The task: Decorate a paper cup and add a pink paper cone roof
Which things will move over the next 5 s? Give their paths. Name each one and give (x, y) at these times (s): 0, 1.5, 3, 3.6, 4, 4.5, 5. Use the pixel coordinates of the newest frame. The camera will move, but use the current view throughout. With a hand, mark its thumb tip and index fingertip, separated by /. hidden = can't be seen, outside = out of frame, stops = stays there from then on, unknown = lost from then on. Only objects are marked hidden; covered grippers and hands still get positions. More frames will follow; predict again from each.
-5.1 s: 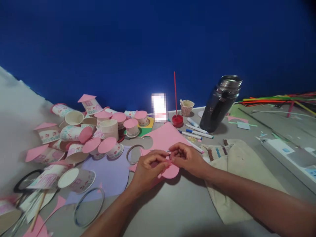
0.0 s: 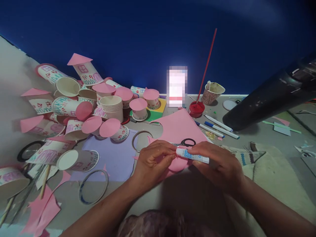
pink paper cone roof: (177, 163) (178, 161) (181, 168) (178, 170) (180, 176) (182, 181) (182, 183)
white glue stick: (193, 156) (193, 157) (199, 151) (211, 155) (201, 179) stops
left hand: (174, 154)/(177, 159) (174, 153)/(176, 155) (175, 161)/(178, 164) (177, 160)/(173, 163) (177, 168)/(179, 173) (182, 171)/(181, 177) (184, 171)/(180, 177)
right hand: (195, 159)/(187, 153) (195, 159)/(190, 156) (199, 149)/(194, 151) (205, 145)/(211, 151) (183, 177)/(181, 161) (186, 167)/(185, 172) (185, 169)/(186, 172)

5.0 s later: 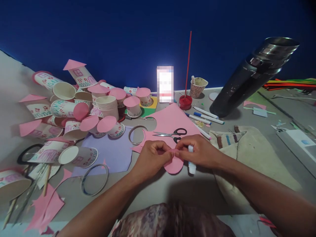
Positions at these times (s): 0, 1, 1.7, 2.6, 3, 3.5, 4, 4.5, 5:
pink paper cone roof: (174, 163) (172, 148) (169, 146) (172, 146) (171, 147) (171, 147) (166, 143) (167, 144) (168, 148)
white glue stick: (192, 161) (192, 153) (185, 135) (183, 138) (182, 138) (184, 136) (189, 124) (195, 137) (193, 144)
left hand: (175, 153)/(172, 159) (177, 148)/(174, 139) (176, 144)/(174, 140) (172, 147)/(174, 136) (174, 148)/(176, 134) (181, 156)/(176, 136) (178, 146)/(180, 144) (177, 145)/(178, 145) (170, 147)/(172, 140)
right hand: (176, 152)/(177, 155) (181, 142)/(174, 141) (181, 135)/(181, 132) (182, 140)/(177, 135) (181, 140)/(175, 135) (181, 137)/(178, 134) (191, 120)/(186, 121) (177, 143)/(177, 138) (175, 143)/(173, 141)

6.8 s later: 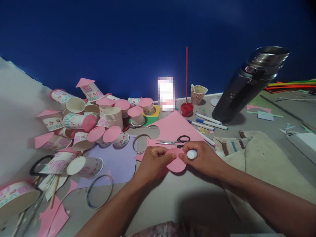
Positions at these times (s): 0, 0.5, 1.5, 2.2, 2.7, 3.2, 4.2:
pink paper cone roof: (176, 162) (177, 164) (161, 146) (161, 143) (169, 148) (173, 146) (172, 150)
white glue stick: (192, 155) (190, 156) (214, 127) (191, 136) (177, 144) (180, 141) (180, 143)
left hand: (179, 154)/(172, 164) (178, 153)/(179, 158) (167, 142)/(165, 140) (165, 148)/(164, 137) (176, 163)/(176, 136) (179, 163)/(173, 132) (181, 165)/(175, 134)
right hand: (181, 154)/(189, 159) (180, 157)/(185, 159) (212, 130)/(216, 129) (188, 138)/(187, 136) (174, 146)/(178, 145) (178, 144)/(180, 142) (178, 146)/(179, 143)

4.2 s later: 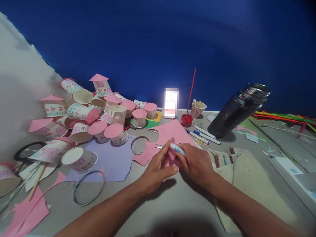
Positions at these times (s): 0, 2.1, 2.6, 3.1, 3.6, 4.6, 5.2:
white glue stick: (178, 149) (177, 150) (180, 148) (179, 150) (175, 151) (179, 153) (185, 143)
left hand: (179, 168)/(176, 140) (168, 154)/(172, 140) (174, 162)/(171, 139) (175, 162)/(173, 139) unknown
right hand: (176, 151)/(176, 150) (176, 153)/(174, 149) (177, 151)/(178, 148) (177, 151)/(177, 150) (175, 154)/(175, 152) (176, 150)/(177, 157) (185, 140)/(191, 154)

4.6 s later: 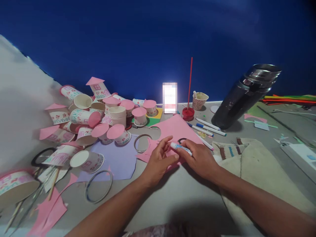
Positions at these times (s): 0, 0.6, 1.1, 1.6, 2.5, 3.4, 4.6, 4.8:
pink paper cone roof: (172, 155) (171, 153) (167, 145) (167, 145) hidden hidden hidden hidden
white glue stick: (181, 148) (187, 138) (187, 136) (189, 138) (193, 152) (190, 152) (194, 147) (195, 150)
decorated white paper cup without roof: (87, 161) (87, 161) (87, 161) (90, 159) (174, 165) (165, 147) (169, 149) (169, 149)
left hand: (178, 155)/(173, 137) (172, 154)/(176, 144) (83, 167)/(40, 158) (91, 160)/(84, 151) (176, 168)/(173, 135) (164, 153)/(167, 138) (168, 156)/(171, 139) (170, 156)/(172, 141)
right hand: (178, 146)/(180, 152) (185, 135)/(194, 149) (188, 137)/(192, 146) (187, 138)/(187, 140) (182, 164)/(172, 153) (183, 154)/(183, 150) (190, 148)/(190, 148) (189, 152)/(188, 151)

